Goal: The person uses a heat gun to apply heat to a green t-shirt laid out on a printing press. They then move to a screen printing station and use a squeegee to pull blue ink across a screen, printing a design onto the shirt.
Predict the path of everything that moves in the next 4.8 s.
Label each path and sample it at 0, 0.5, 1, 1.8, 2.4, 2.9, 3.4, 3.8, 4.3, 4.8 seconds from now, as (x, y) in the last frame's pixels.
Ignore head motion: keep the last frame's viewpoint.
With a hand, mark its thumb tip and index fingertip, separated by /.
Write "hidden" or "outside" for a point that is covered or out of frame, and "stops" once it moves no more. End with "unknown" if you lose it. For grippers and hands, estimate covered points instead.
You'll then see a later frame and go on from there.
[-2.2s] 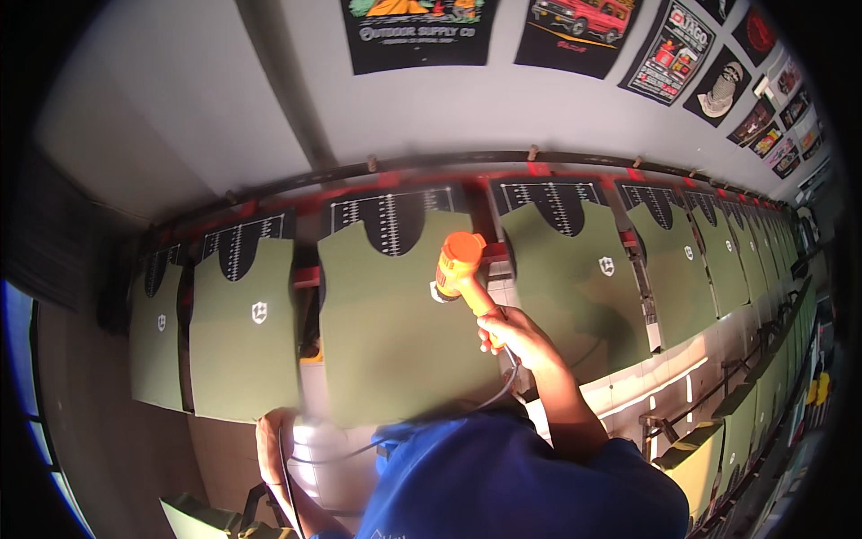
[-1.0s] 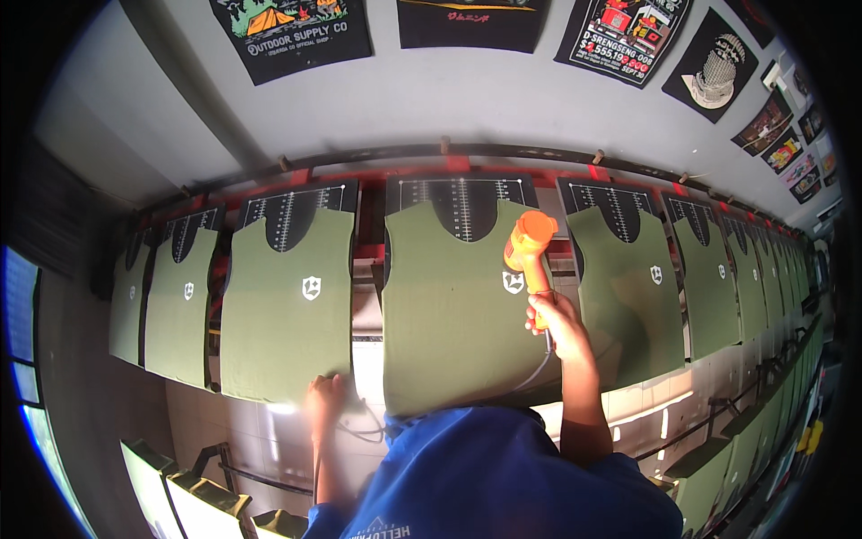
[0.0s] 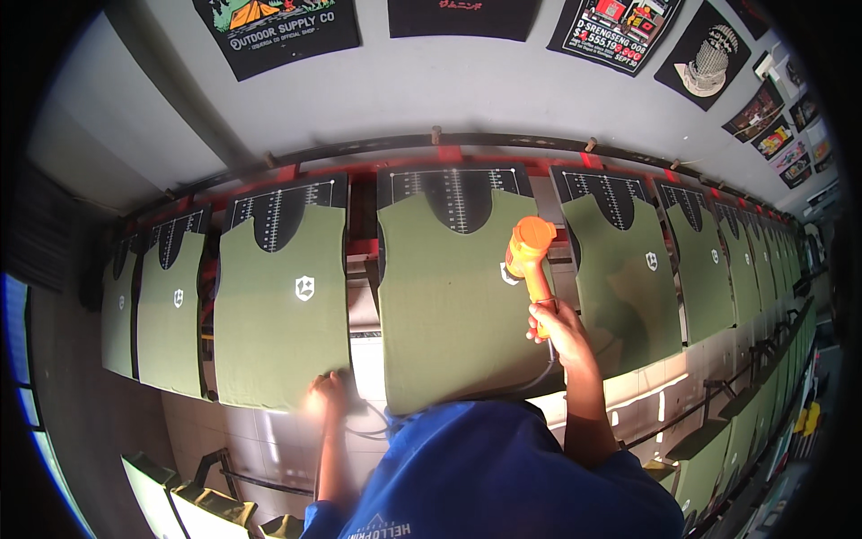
orange heat gun: (531, 259) (536, 265) (604, 250) (677, 243) (681, 246) (679, 248) (684, 255) (706, 252) (737, 244) (733, 242)
black power cord: (342, 420) (345, 420) (372, 438) (537, 411) (544, 399) (544, 393) (563, 399) (605, 389) (664, 367) (670, 356)
left hand: (334, 374)/(334, 388) (337, 375)/(335, 387) (399, 399)/(385, 411) (542, 373)/(528, 386) (533, 364)/(532, 375) (528, 364)/(528, 374) (568, 370)/(558, 380) (610, 358)/(605, 364) (663, 339)/(657, 349) (664, 330)/(662, 342)
right hand: (534, 305)/(531, 307) (541, 311)/(539, 315) (611, 293)/(604, 295) (681, 273)/(677, 279) (685, 274)/(680, 278) (685, 280)/(680, 284) (691, 285)/(687, 290) (714, 280)/(709, 283) (741, 265)/(737, 270) (738, 264)/(734, 268)

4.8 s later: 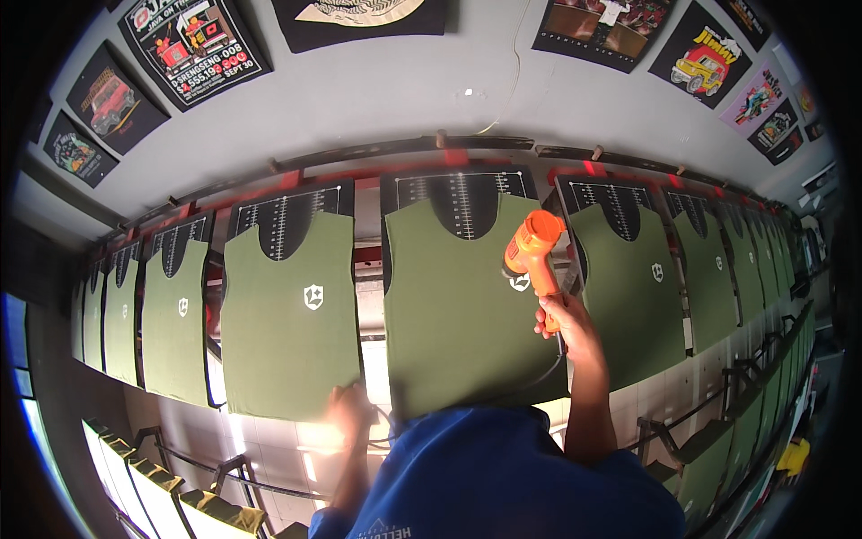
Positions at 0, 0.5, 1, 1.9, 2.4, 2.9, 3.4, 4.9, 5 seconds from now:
orange heat gun: (535, 253) (547, 255) (536, 268) (536, 272) (649, 256) (693, 256) (684, 254) (688, 265) (686, 263)
black power cord: (369, 423) (369, 421) (369, 419) (367, 418) (450, 440) (573, 413) (566, 401) (568, 390) (568, 391)
right hand: (542, 297)/(538, 304) (551, 300)/(549, 305) (544, 314)/(541, 318) (537, 319)/(536, 325) (651, 297)/(644, 301) (695, 285)/(689, 290) (690, 284)/(684, 288) (696, 295)/(690, 300) (694, 294)/(689, 299)

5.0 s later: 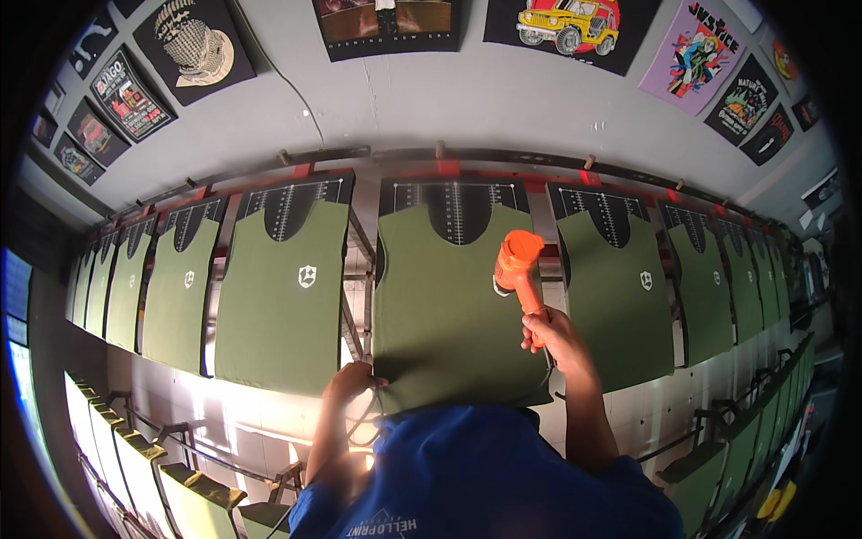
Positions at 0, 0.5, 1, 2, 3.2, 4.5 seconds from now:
orange heat gun: (519, 272) (535, 256) (677, 262) (674, 262) (670, 267) (740, 263)
black power cord: (369, 402) (395, 426) (549, 391) (545, 385) (545, 383) (668, 399)
left hand: (388, 382)/(369, 384) (420, 389)/(399, 398) (563, 361)/(547, 371) (549, 352)/(547, 367) (550, 352)/(547, 366) (664, 382)/(665, 385)
right hand: (528, 316)/(527, 322) (549, 301)/(546, 306) (677, 293)/(671, 299) (682, 294)/(674, 297) (679, 300)/(674, 305) (743, 285)/(738, 289)

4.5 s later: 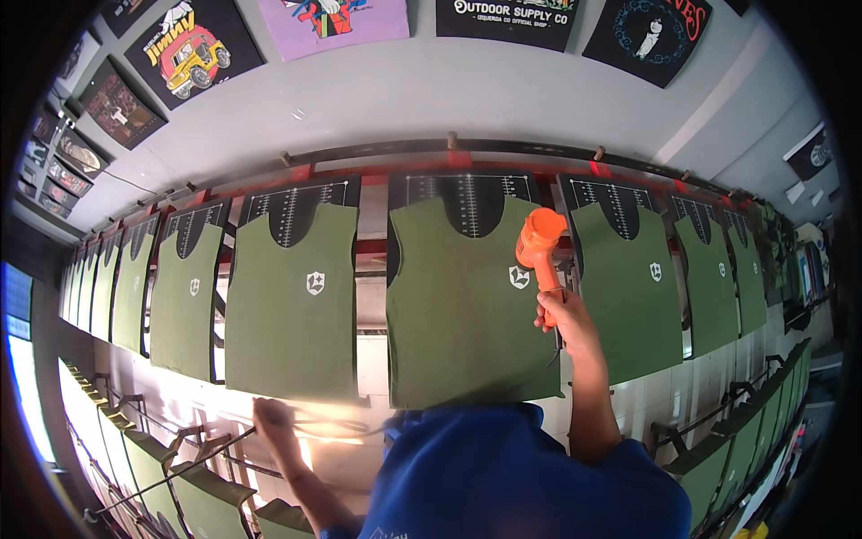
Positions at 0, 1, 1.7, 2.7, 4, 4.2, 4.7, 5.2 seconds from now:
orange heat gun: (540, 249) (544, 248) (542, 267) (527, 246) (686, 251) (688, 217) (665, 207) (597, 211)
black power cord: (269, 426) (303, 448) (325, 400) (353, 392) outside (446, 531) outside outside
left hand: (257, 403)/(274, 410) (321, 436)/(329, 443) (331, 393)/(340, 394) (368, 383)/(370, 357) outside outside outside unknown
right hand: (542, 293)/(540, 299) (542, 291)/(541, 296) (550, 309)/(548, 315) (537, 290)/(536, 297) (693, 272)/(680, 269) (684, 240)/(679, 245) (668, 238)/(657, 238) (619, 250)/(592, 237)

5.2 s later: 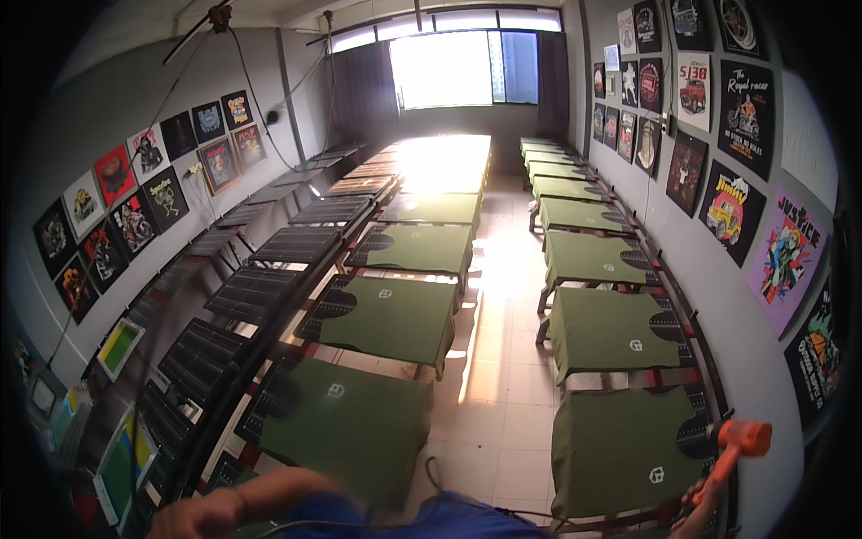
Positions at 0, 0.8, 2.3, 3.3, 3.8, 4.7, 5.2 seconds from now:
orange heat gun: (734, 447) outside hidden hidden hidden hidden hidden
black power cord: (290, 526) outside (554, 481) (553, 492) outside outside outside
left hand: outside (255, 499)/(279, 496) (577, 479)/(567, 479) (576, 488)/(556, 487) (556, 536)/outside outside outside
right hand: (715, 478)/(713, 469) outside unknown

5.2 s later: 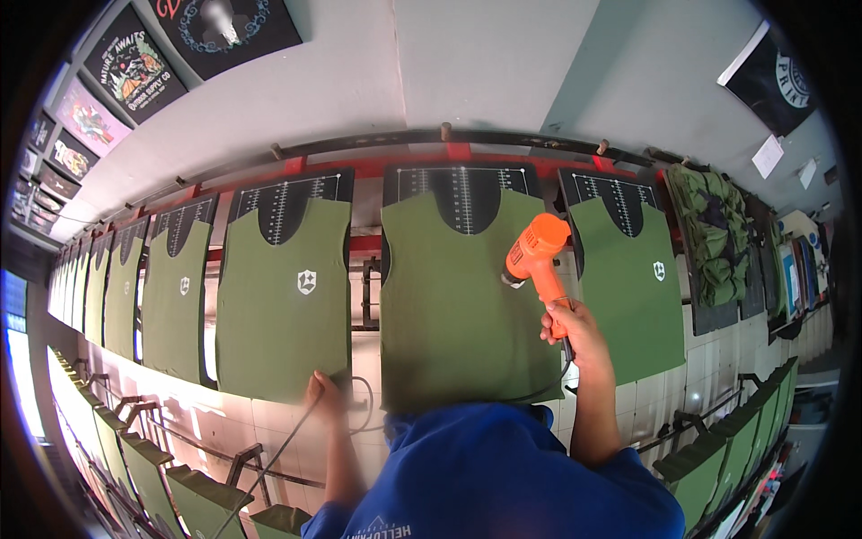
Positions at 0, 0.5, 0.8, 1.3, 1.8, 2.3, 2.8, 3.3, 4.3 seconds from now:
orange heat gun: (537, 256) (537, 266) (544, 266) (669, 261) (691, 254) (691, 253) (692, 260) (692, 268) (701, 247)
black power cord: (325, 391) (327, 390) (328, 390) (352, 406) (498, 395) (507, 389) (508, 386) (507, 385) (474, 360)
left hand: (317, 371)/(324, 380) (321, 371)/(326, 379) (321, 370)/(328, 381) (347, 388)/(356, 404) (496, 377)/(497, 396) (506, 371)/(498, 374) (505, 371)/(499, 375) (503, 371)/(498, 376) (463, 329)/(471, 349)
right hand: (548, 303)/(542, 302) (546, 312)/(543, 315) (549, 313)/(547, 315) (668, 292)/(660, 294) (696, 284)/(690, 291) (696, 284)/(690, 290) (699, 291)/(691, 294) (699, 300)/(691, 302) (695, 278)/(686, 274)

